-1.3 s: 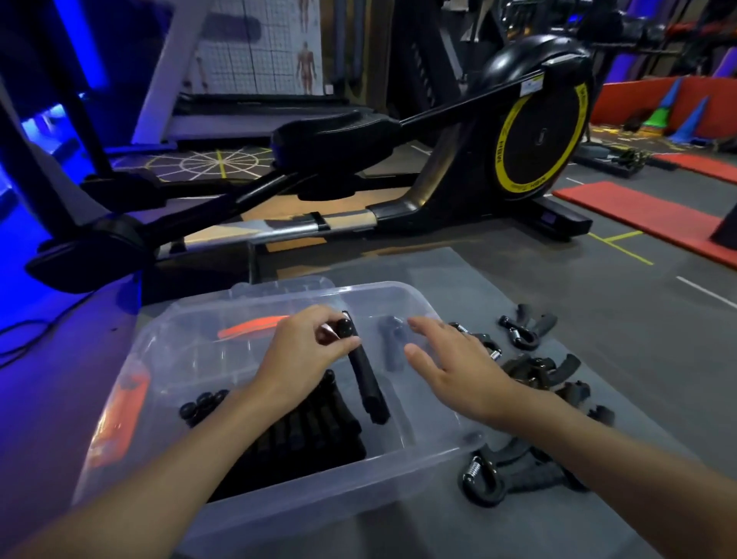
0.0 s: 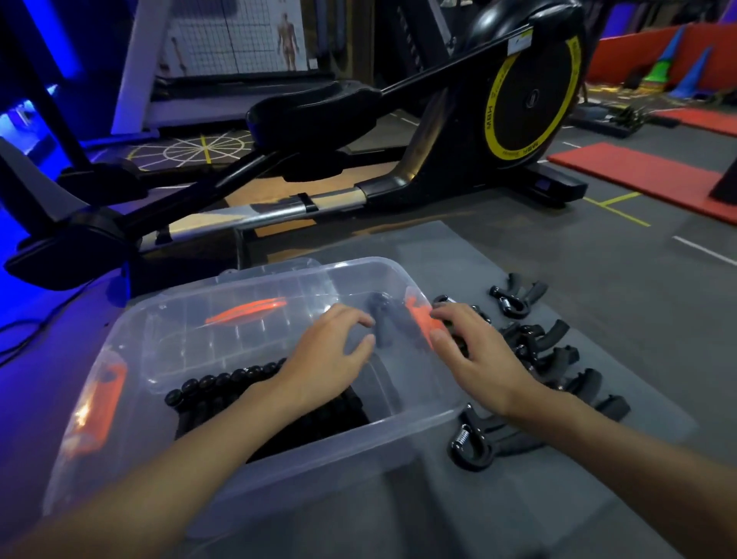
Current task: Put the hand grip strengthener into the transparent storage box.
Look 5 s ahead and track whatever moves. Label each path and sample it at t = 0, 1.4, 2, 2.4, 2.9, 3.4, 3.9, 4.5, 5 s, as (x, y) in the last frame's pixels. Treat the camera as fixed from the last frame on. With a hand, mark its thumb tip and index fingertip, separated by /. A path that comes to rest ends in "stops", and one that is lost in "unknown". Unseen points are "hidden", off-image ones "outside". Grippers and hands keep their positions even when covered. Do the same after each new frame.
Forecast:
black hand grip strengthener: (493, 440) (488, 418) (497, 325) (417, 313) (370, 363) (355, 383) (360, 389) hidden hidden
left hand: (370, 335)/(374, 323) (478, 393)/(462, 344) (484, 270)/(466, 283) (398, 262)/(394, 271) (355, 334)/(353, 332) (343, 359)/(339, 356) (353, 349)/(346, 331) (499, 347)/(478, 342) (486, 346)/(474, 351)
right hand: (431, 332)/(424, 319) (507, 444)/(495, 391) (502, 355)/(508, 294) (421, 350)/(426, 282) (402, 322)/(407, 289) (401, 325)/(403, 297) (403, 325)/(404, 300) (544, 387)/(567, 368) (551, 443)/(566, 380)

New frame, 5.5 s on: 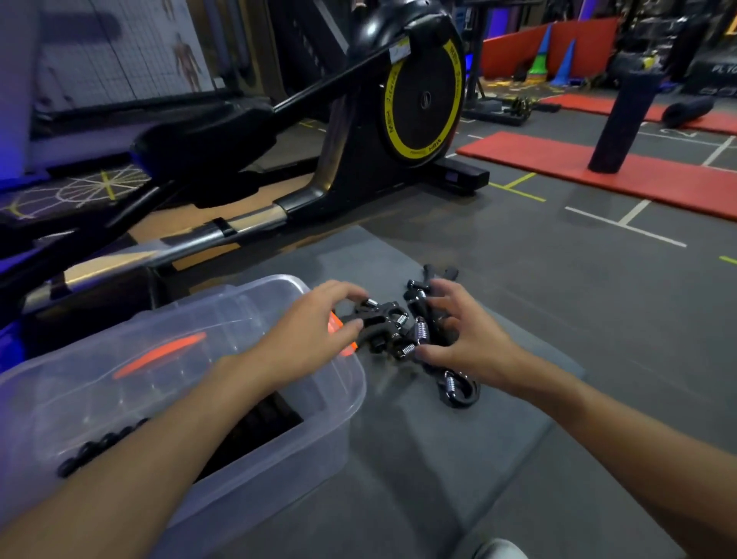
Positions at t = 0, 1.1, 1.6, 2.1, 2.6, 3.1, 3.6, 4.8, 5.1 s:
black hand grip strengthener: (431, 320) (209, 339) (263, 375) (276, 390) (279, 392) hidden hidden hidden hidden
black hand grip strengthener: (458, 383) (458, 383) (458, 383) (458, 383) (458, 383) (458, 383) (460, 373) (231, 314) (215, 339)
left hand: (360, 321)/(371, 297) (251, 305)/(244, 288) (288, 339)/(266, 340) (282, 370)/(264, 365) (277, 378)/(269, 368) (368, 345)/(347, 301) (365, 351)/(346, 303) (269, 297)/(269, 268) (266, 305)/(254, 288)
right hand: (412, 354)/(424, 284) (294, 305)/(304, 276) (305, 328)/(307, 307) (307, 333)/(306, 313) (307, 335)/(306, 313) (425, 357)/(438, 344) (449, 406)/(465, 358) (321, 289)/(322, 268) (308, 310)/(320, 277)

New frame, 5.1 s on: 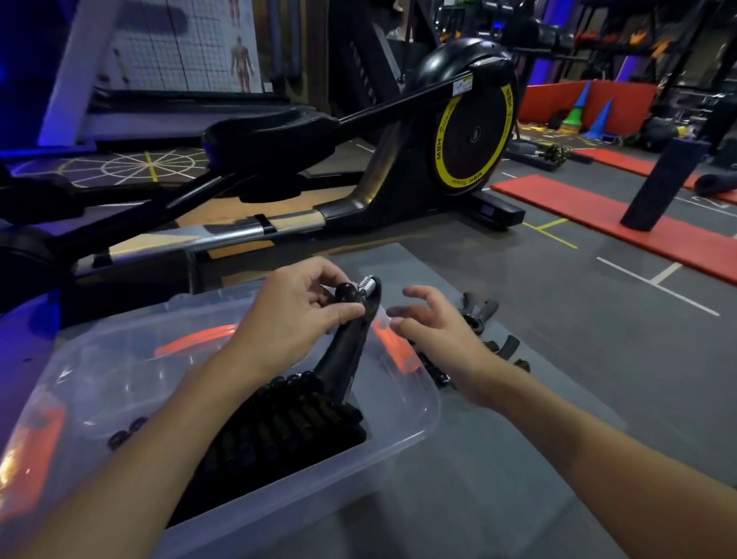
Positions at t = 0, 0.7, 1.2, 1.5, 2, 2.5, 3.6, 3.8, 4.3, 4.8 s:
transparent storage box with orange latches: (225, 415) (225, 415) (225, 415) (225, 415) (225, 415) (225, 415) (225, 415) (225, 415) (239, 425) (239, 431)
black hand grip strengthener: (349, 337) (359, 377) (351, 392) (353, 399) (354, 407) (372, 420) hidden hidden hidden hidden
black hand grip strengthener: hidden (461, 352) (461, 352) (461, 352) (461, 352) (461, 352) (479, 341) (473, 305) (361, 361) (340, 357)
left hand: (362, 309)/(353, 291) (360, 343)/(338, 342) (337, 372)/(332, 359) (339, 371)/(336, 361) (344, 380)/(341, 364) (436, 357)/(418, 319) (430, 358)/(416, 320) (406, 347)/(399, 311) (252, 331)/(243, 294) (239, 334)/(236, 303)
right hand: (391, 319)/(401, 289) (386, 334)/(384, 311) (385, 341)/(384, 314) (384, 342)/(383, 314) (384, 342)/(383, 313) (452, 350)/(454, 345) (480, 346)/(485, 341) (471, 303)/(478, 298) (369, 361)/(371, 349) (361, 352)/(369, 331)

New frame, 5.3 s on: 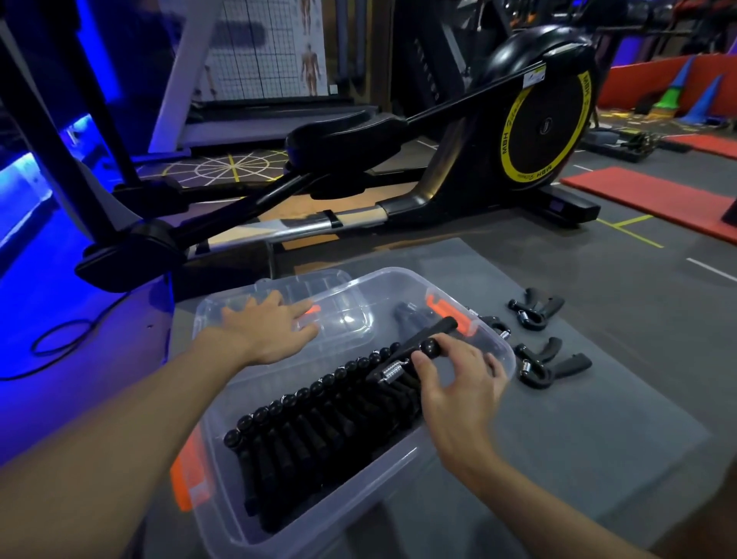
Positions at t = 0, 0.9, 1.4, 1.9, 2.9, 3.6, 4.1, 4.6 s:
transparent storage box with orange latches: (336, 409) (354, 425) (353, 397) stops
black hand grip strengthener: (411, 353) (402, 346) (403, 356) (404, 350) (407, 353) (402, 353) (403, 376) (398, 377)
left hand: (319, 322)/(316, 297) (285, 379)/(278, 342) (326, 365)/(324, 346) (358, 368)/(356, 342) (380, 374)/(377, 333) (408, 361)/(407, 351) (407, 390)/(403, 370) (397, 391)/(400, 367)
right hand: (416, 354)/(421, 342) (419, 331)/(412, 327) (408, 344)/(408, 342) (410, 346)/(411, 341) (409, 346)/(410, 341) (418, 321)/(407, 313) (421, 335)/(445, 288) (423, 326)/(443, 290)

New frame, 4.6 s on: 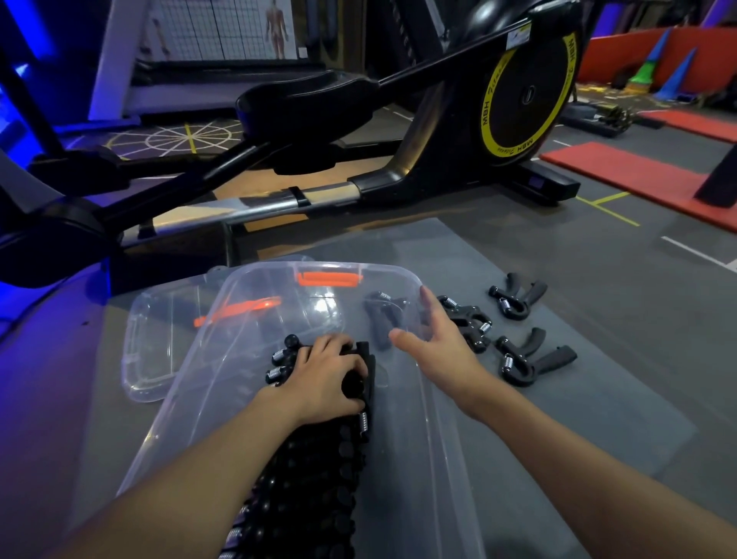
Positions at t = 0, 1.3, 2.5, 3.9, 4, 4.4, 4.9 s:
black hand grip strengthener: (363, 392) (378, 408) stops
black hand grip strengthener: (472, 328) (489, 302) (389, 314) (364, 390) stops
left hand: (364, 403)/(368, 373) (437, 325)/(431, 309) (390, 293)/(392, 282) (380, 395)/(377, 371) (382, 396)/(379, 374) (381, 403)/(380, 383) (377, 402)/(378, 380)
right hand: (392, 331)/(416, 284) (506, 303)/(523, 317) (431, 272)/(419, 294) (415, 352)/(421, 305) stops

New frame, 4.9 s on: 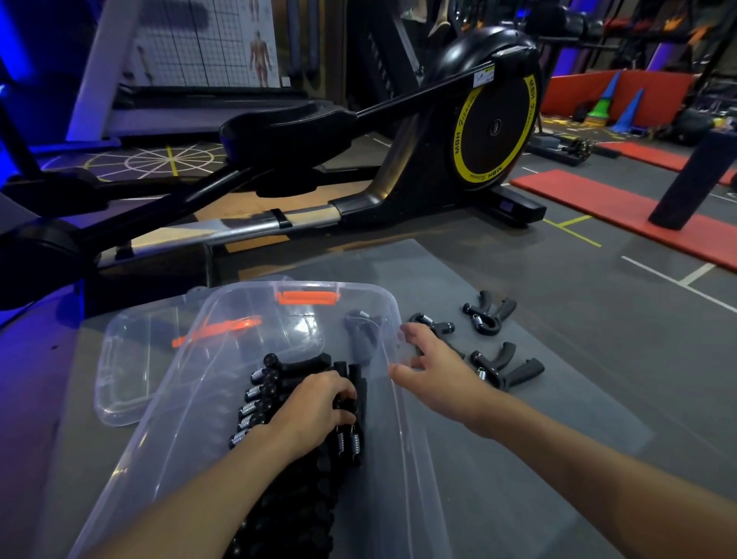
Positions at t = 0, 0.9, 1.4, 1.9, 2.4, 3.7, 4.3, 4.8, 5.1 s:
black hand grip strengthener: (342, 409) (342, 432) (342, 432) (342, 432) (342, 432) (342, 432) (342, 432) hidden hidden
black hand grip strengthener: (504, 368) (500, 371) (500, 383) (474, 345) (404, 362) (345, 519) (345, 533) stops
left hand: (355, 416)/(356, 395) (431, 373)/(427, 335) (432, 372)/(429, 355) (415, 337)/(420, 327) (385, 360)/(387, 345) (335, 556)/(330, 518) (381, 404)/(373, 399) (420, 395)/(410, 340) (422, 396)/(413, 331)
right hand: (390, 363)/(397, 320) (472, 386)/(495, 364) (473, 406)/(482, 353) (454, 388)/(482, 298) (396, 446)/(411, 312) (386, 414)/(395, 347) (424, 356)/(420, 343) (423, 367)/(452, 346) (420, 368)/(453, 341)

